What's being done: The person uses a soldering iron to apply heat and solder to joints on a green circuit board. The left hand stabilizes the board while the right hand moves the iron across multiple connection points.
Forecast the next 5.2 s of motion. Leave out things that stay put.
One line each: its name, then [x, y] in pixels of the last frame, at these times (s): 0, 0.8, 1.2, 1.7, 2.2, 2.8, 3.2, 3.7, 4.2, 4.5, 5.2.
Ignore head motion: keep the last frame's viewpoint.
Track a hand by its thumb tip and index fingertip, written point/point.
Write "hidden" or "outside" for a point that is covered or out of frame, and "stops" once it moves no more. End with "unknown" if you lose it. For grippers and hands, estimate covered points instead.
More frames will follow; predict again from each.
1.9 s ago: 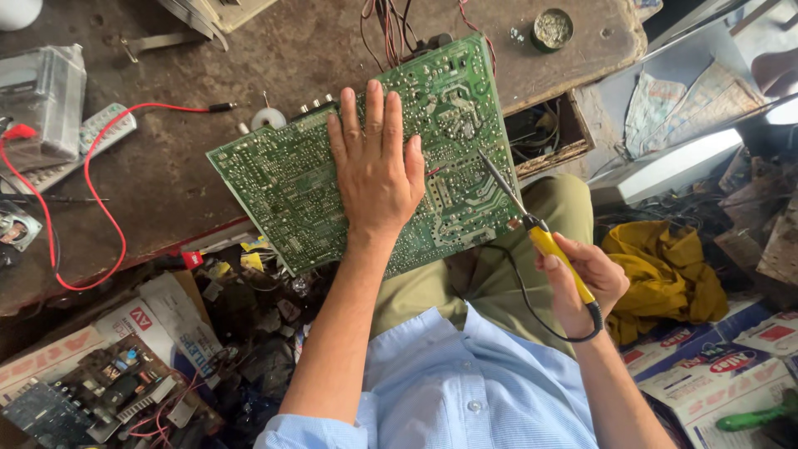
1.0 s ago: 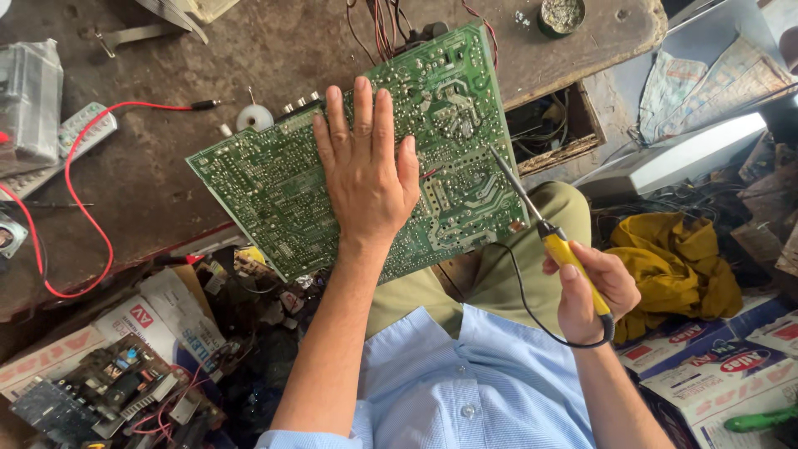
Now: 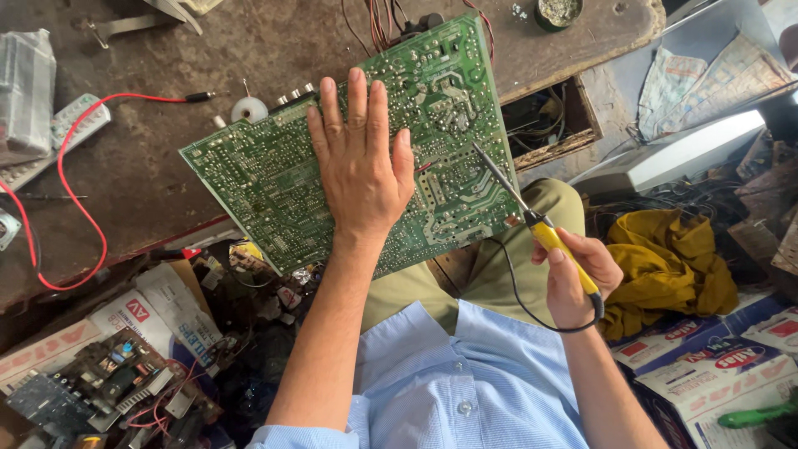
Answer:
yellow-handled soldering iron: [545, 234] [554, 238] [648, 89] [631, 70] [557, 254] [563, 233] [559, 239] [557, 240] [546, 244] stops
right hand: [553, 251]/[560, 235] [567, 256]/[571, 235] [659, 89]/[660, 78] [644, 77]/[644, 58] [564, 264]/[575, 252] [578, 249]/[579, 232] [565, 248]/[575, 236] [561, 252]/[570, 236] [548, 256]/[558, 243] stops

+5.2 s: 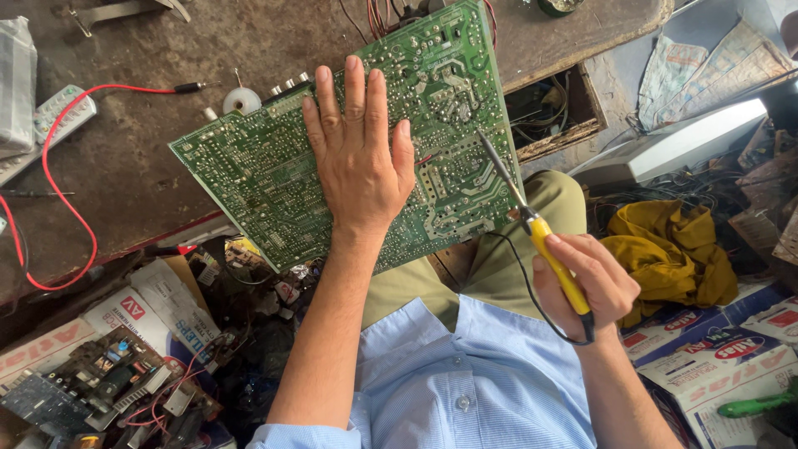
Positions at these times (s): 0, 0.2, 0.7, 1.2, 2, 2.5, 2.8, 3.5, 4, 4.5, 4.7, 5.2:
yellow-handled soldering iron: [541, 233] [548, 236] [561, 228] [560, 227] [561, 227] [565, 228] [583, 237] [556, 226] [559, 224] [555, 226] [553, 226] [549, 230]
right hand: [543, 249]/[552, 236] [549, 250]/[562, 237] [577, 243]/[576, 223] [577, 244]/[576, 224] [578, 244]/[577, 222] [582, 243]/[582, 220] [597, 256]/[597, 234] [566, 240]/[569, 226] [575, 238]/[572, 219] [567, 242]/[569, 224] [568, 242]/[569, 224] [561, 246]/[564, 229]

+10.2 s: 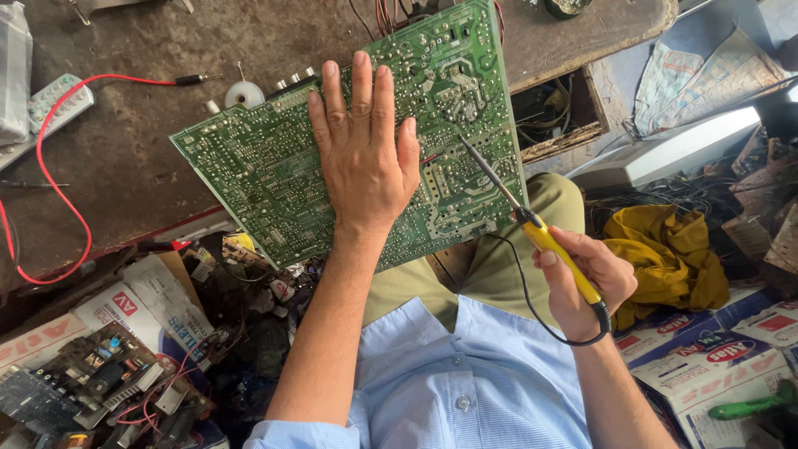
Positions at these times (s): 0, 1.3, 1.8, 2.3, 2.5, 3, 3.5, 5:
yellow-handled soldering iron: [539, 236] [543, 231] [546, 232] [558, 231] [585, 230] [556, 236] [558, 230] [537, 230]
right hand: [551, 247]/[555, 231] [557, 244]/[558, 228] [559, 246]/[560, 230] [572, 244]/[576, 228] [598, 250]/[601, 230] [569, 248]/[573, 234] [571, 245]/[574, 230] [545, 249]/[555, 231]

